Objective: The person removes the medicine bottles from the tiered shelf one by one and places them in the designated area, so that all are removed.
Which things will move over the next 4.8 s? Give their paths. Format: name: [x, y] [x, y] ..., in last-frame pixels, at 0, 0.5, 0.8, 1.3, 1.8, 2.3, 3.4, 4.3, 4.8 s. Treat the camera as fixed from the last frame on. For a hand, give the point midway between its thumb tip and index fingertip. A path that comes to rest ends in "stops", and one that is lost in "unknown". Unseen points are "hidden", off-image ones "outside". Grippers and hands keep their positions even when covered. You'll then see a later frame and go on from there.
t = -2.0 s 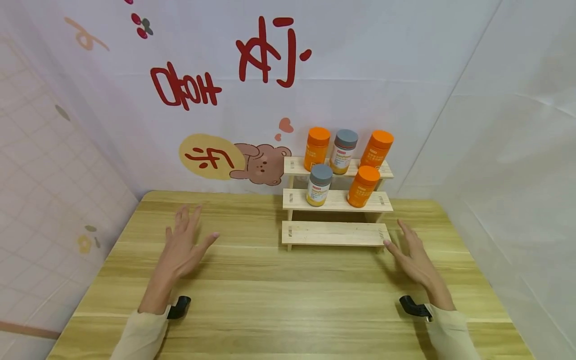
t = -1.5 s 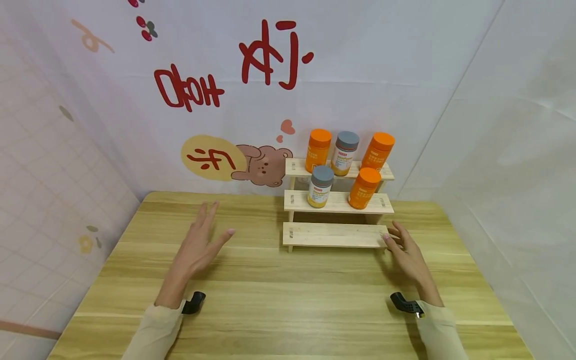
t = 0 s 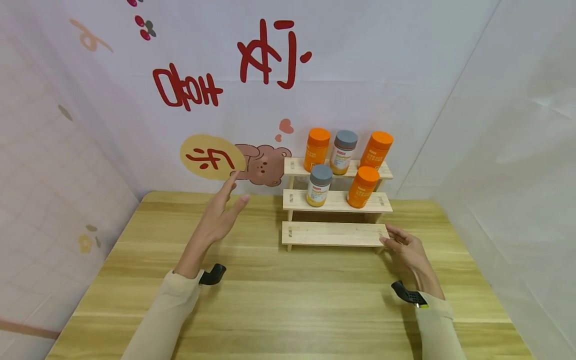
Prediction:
orange medicine bottle: [317, 149] [317, 149] [317, 149] [317, 149] [317, 149] [317, 149] [316, 149] [304, 151] [295, 155]
left hand: [242, 182] [253, 169] [261, 162] [276, 152] [287, 143] [302, 138] [318, 138] [303, 138] [293, 143]

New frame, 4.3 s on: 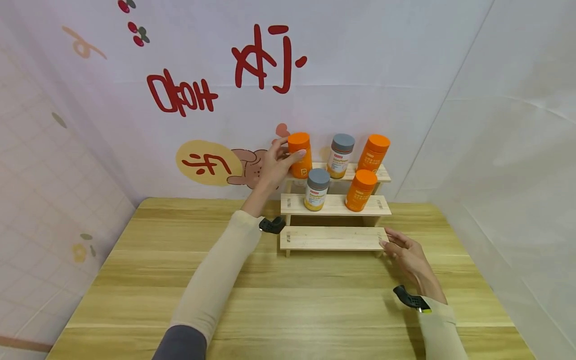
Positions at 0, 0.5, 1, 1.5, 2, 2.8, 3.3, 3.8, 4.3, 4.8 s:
orange medicine bottle: [301, 155] [292, 160] [277, 164] [265, 174] [256, 185] [248, 200] [246, 206] stops
left hand: [299, 143] [290, 147] [274, 154] [262, 165] [253, 175] [244, 192] [243, 200] [242, 201] [239, 193] [238, 181]

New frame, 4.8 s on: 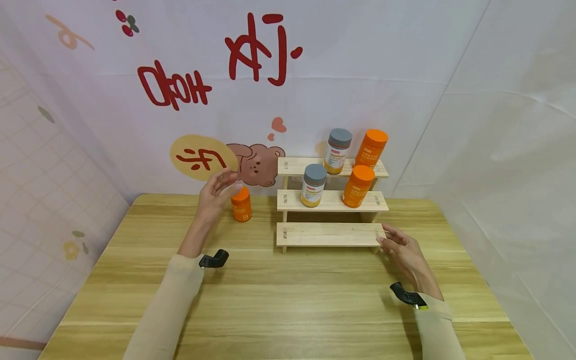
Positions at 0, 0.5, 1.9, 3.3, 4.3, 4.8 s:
white medicine bottle with gray cap: [337, 151] [337, 151] [337, 151] [337, 150] [331, 149] [319, 146]
left hand: [233, 176] [238, 166] [291, 141] [338, 134] [335, 135] [322, 134]

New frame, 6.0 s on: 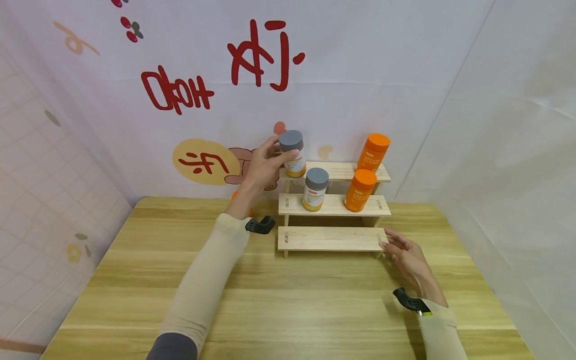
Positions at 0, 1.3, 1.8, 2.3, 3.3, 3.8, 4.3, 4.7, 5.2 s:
white medicine bottle with gray cap: [292, 154] [255, 175] [239, 179] [224, 185] [217, 202] [220, 211] stops
left hand: [294, 143] [249, 161] [231, 167] [216, 173] [211, 191] [214, 199] [213, 203] [212, 202] [207, 192]

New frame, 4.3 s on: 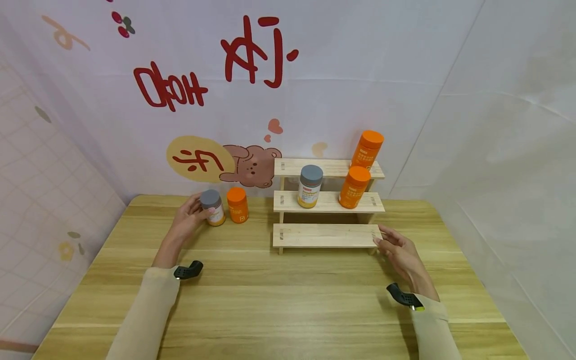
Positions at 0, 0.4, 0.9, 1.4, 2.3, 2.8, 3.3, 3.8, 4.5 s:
left hand: [208, 201] [207, 200] [201, 190] [199, 180] [220, 167] [246, 155] [268, 145] [287, 140] [317, 131]

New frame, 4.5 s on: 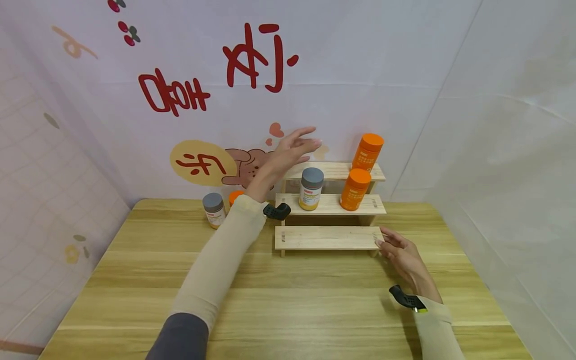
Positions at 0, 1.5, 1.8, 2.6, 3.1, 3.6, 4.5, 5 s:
orange medicine bottle: [367, 153] [367, 153] [368, 153] [368, 153] [366, 150] [360, 143] [351, 134] [338, 136]
left hand: [318, 134] [372, 137] [375, 140] [375, 143] [373, 137] [366, 127] [355, 118] [342, 121]

